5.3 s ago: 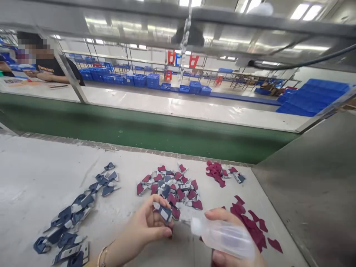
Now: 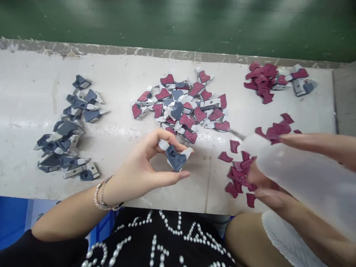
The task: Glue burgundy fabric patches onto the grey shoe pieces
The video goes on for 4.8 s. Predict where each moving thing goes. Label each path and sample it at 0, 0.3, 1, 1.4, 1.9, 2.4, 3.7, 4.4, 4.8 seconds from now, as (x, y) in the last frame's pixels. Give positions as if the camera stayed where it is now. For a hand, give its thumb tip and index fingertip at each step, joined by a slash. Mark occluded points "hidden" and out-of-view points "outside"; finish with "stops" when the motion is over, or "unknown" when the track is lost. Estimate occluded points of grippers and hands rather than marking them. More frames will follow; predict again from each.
clear plastic glue bottle: hidden (228, 149) (215, 162) stops
grey shoe piece: (176, 157) (178, 167) (181, 167) (178, 193) (188, 190) (190, 190) (197, 205) (201, 209) (196, 205)
burgundy fabric patch: hidden hidden (233, 144) (249, 159) (211, 215) (199, 199) (197, 215) (200, 221) (196, 213)
left hand: (187, 176)/(180, 149) (190, 190)/(179, 162) (188, 181)/(183, 163) (188, 209)/(175, 190) (193, 199)/(186, 189) (191, 199)/(188, 191) (198, 226)/(196, 212) (199, 234)/(198, 220) (197, 226)/(194, 213)

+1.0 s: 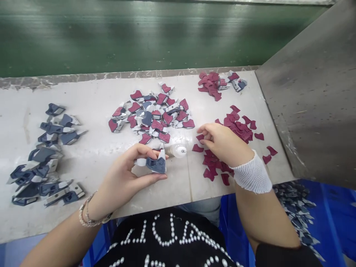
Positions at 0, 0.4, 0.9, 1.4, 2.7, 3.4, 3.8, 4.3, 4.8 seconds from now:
grey shoe piece: (155, 163) (155, 185) (165, 182) (168, 181) (170, 189) (173, 192) (170, 190) (166, 195) (165, 193)
burgundy fabric patch: (200, 137) (207, 145) (180, 192) (173, 186) (171, 197) (173, 201) (170, 196) hidden hidden
left hand: (162, 173)/(155, 159) (165, 196)/(152, 183) (171, 189)/(162, 181) (170, 189)/(165, 182) (175, 207)/(169, 195) (175, 212)/(170, 199) (174, 207)/(166, 195) (176, 201)/(167, 195) (174, 200)/(166, 193)
right hand: (204, 139)/(197, 134) (202, 145)/(202, 148) (181, 195)/(180, 194) (176, 187)/(183, 184) (174, 188)/(174, 193) (179, 193)/(173, 196) (177, 199)/(167, 186) (187, 198)/(161, 184) (182, 198)/(159, 182)

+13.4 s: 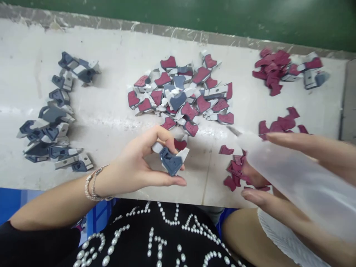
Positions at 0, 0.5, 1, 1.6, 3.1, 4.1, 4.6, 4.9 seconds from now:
clear plastic glue bottle: (306, 182) (205, 158) stops
grey shoe piece: (172, 159) (176, 168) (173, 192) (181, 193) (192, 192) (196, 202) (201, 206) (197, 203)
burgundy fabric patch: hidden hidden (225, 146) (226, 228) (192, 199) (197, 211) (200, 218) (196, 213)
left hand: (180, 185)/(173, 152) (174, 174)/(177, 161) (173, 199)/(173, 190) (186, 203)/(179, 193) (192, 206)/(188, 199) (199, 217)/(194, 215) (202, 220)/(196, 220) (198, 218)/(192, 215)
right hand: (246, 188)/(274, 139) (206, 163)/(202, 140) (227, 149)/(219, 144) (233, 234)/(227, 227) (201, 196)/(194, 186) (208, 206)/(194, 199) (212, 214)/(200, 208) (208, 212)/(196, 202)

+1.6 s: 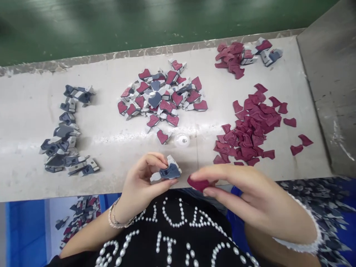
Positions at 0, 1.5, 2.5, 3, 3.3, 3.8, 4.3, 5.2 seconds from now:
grey shoe piece: (169, 171) (176, 168) (179, 174) (182, 175) (179, 174) (178, 174) (177, 178) hidden
burgundy fabric patch: (198, 183) (177, 173) (180, 181) (182, 184) (179, 182) (180, 180) hidden hidden
left hand: (175, 181)/(165, 170) (180, 181)/(173, 173) (185, 188)/(177, 183) (186, 188)/(177, 185) (184, 188)/(175, 183) (181, 185)/(176, 172) (182, 188)/(177, 180) (82, 88)/(81, 93)
right hand: (207, 189)/(194, 179) (180, 167)/(178, 163) (187, 174)/(177, 172) (190, 178)/(181, 176) (186, 178)/(177, 173) (190, 182)/(173, 168) (193, 181)/(169, 168) unknown

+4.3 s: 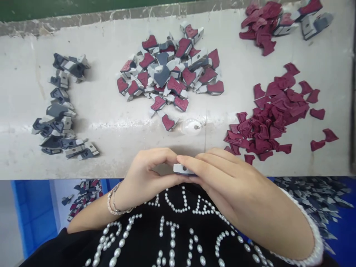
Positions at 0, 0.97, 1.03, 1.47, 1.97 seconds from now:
clear plastic glue bottle: (192, 126) hidden hidden hidden (225, 130)
grey shoe piece: hidden (58, 57) (53, 51) (160, 122) (166, 126)
left hand: (189, 180)/(183, 171) (70, 54)/(69, 62) (68, 48)/(72, 60) (163, 120)/(165, 96) (171, 140)/(167, 106)

